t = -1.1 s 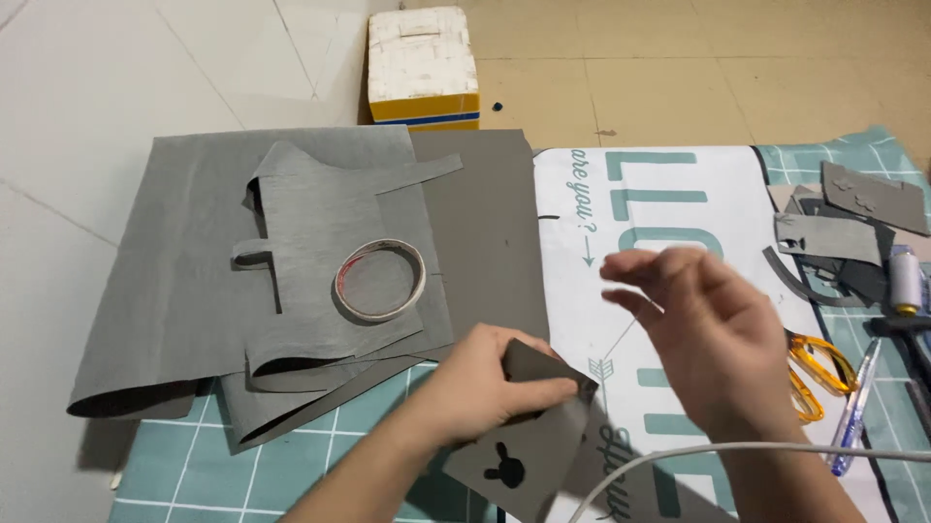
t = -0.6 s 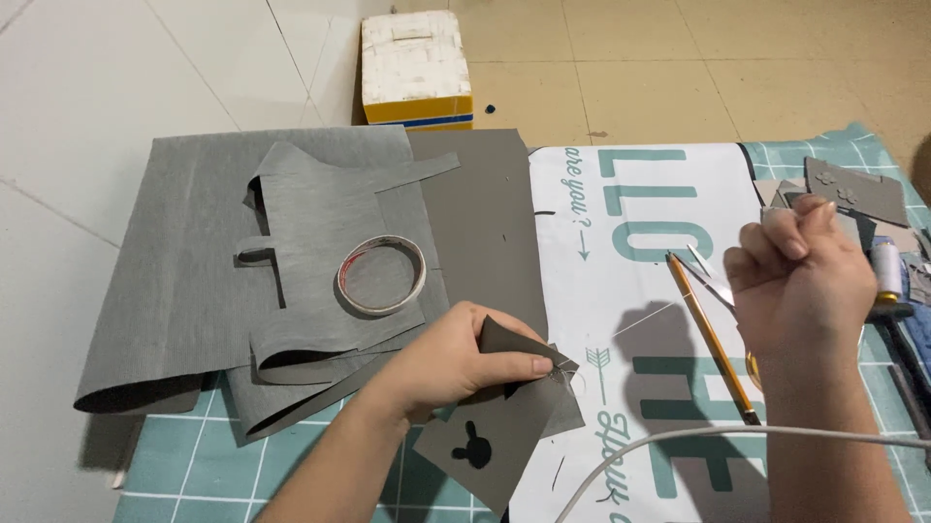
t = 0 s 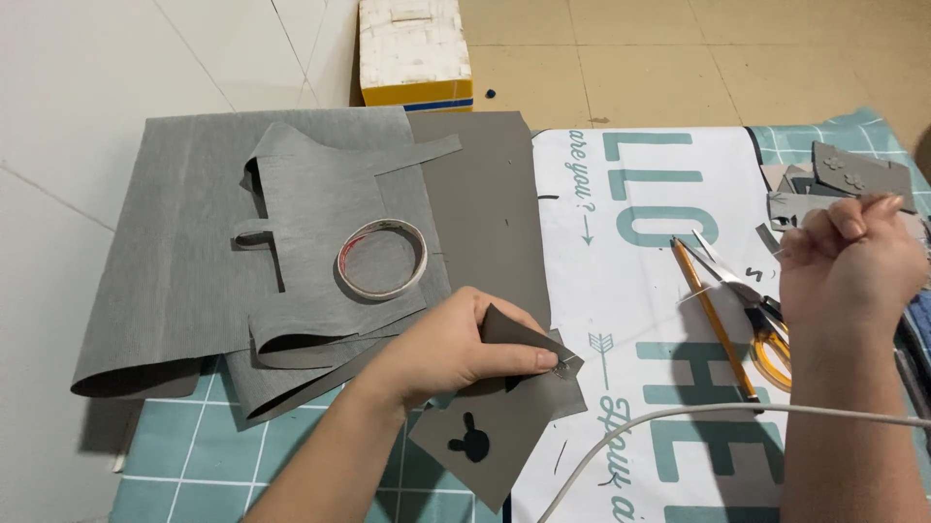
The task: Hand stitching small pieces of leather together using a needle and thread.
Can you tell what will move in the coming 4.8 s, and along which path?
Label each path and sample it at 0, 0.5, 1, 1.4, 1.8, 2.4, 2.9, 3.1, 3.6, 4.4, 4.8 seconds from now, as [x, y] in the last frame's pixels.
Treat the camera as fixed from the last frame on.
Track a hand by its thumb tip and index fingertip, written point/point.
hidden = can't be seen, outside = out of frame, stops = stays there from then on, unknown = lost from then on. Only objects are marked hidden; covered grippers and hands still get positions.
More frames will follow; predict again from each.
gray leather pieces with bunny cutout: [502, 410] [505, 402] [518, 369] [515, 364] [515, 371] [518, 370] [519, 368] [520, 365] [526, 359] [514, 364] [514, 367]
sewing needle with white thread: [844, 212] [748, 255] [660, 295] [577, 332] [579, 320] [576, 319] [576, 317] [573, 313] [568, 304] [568, 312] [570, 316]
left hand: [547, 367]/[540, 368] [546, 361]/[539, 360] [538, 318]/[538, 320] [538, 313]/[536, 320] [539, 320]/[536, 325] [539, 324]/[541, 323] [541, 324]/[542, 323] [543, 320]/[548, 317] [541, 315]/[546, 304] [538, 317]/[536, 313] [540, 320]/[537, 316]
right hand: [905, 198]/[872, 194] [918, 194]/[884, 192] [635, 298]/[633, 289] [599, 350]/[600, 343] [602, 342]/[604, 334] [605, 338]/[606, 335] [597, 335]/[601, 331] [593, 335]/[594, 327] [587, 325]/[590, 313] [592, 327]/[588, 321] [591, 328]/[591, 329]

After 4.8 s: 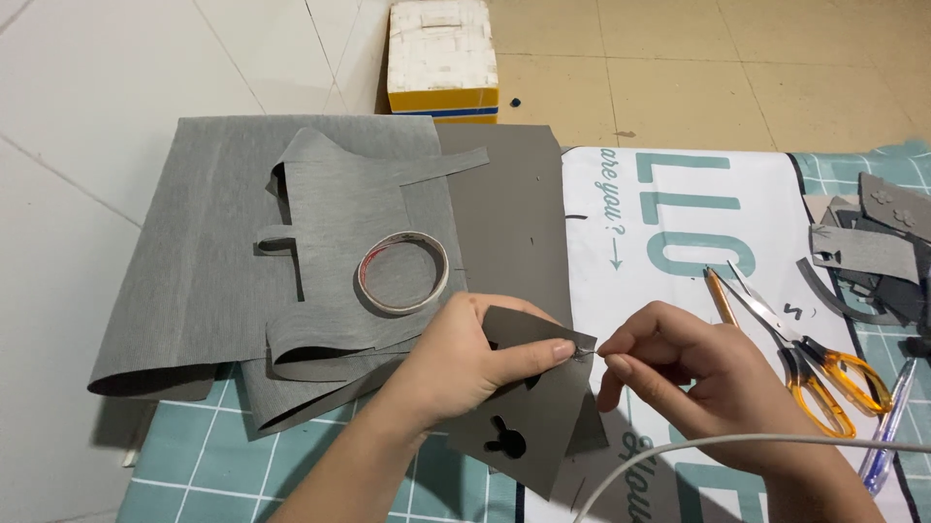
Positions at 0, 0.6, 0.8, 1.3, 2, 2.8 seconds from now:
gray leather pieces with bunny cutout: [529, 404] [531, 411] [534, 417] [540, 424] [548, 408] [540, 399]
sewing needle with white thread: [591, 352] [593, 358] [599, 365] [603, 371] [605, 357] [595, 346]
left hand: [560, 357]/[556, 351] [562, 363]/[561, 360] [566, 365]/[562, 364] [569, 372]/[567, 369] [562, 364]/[552, 359] [558, 355]/[554, 356]
right hand: [613, 367]/[613, 368] [612, 369]/[609, 364] [616, 375]/[613, 370] [618, 377]/[617, 371] [619, 368]/[613, 361] [608, 360]/[601, 352]

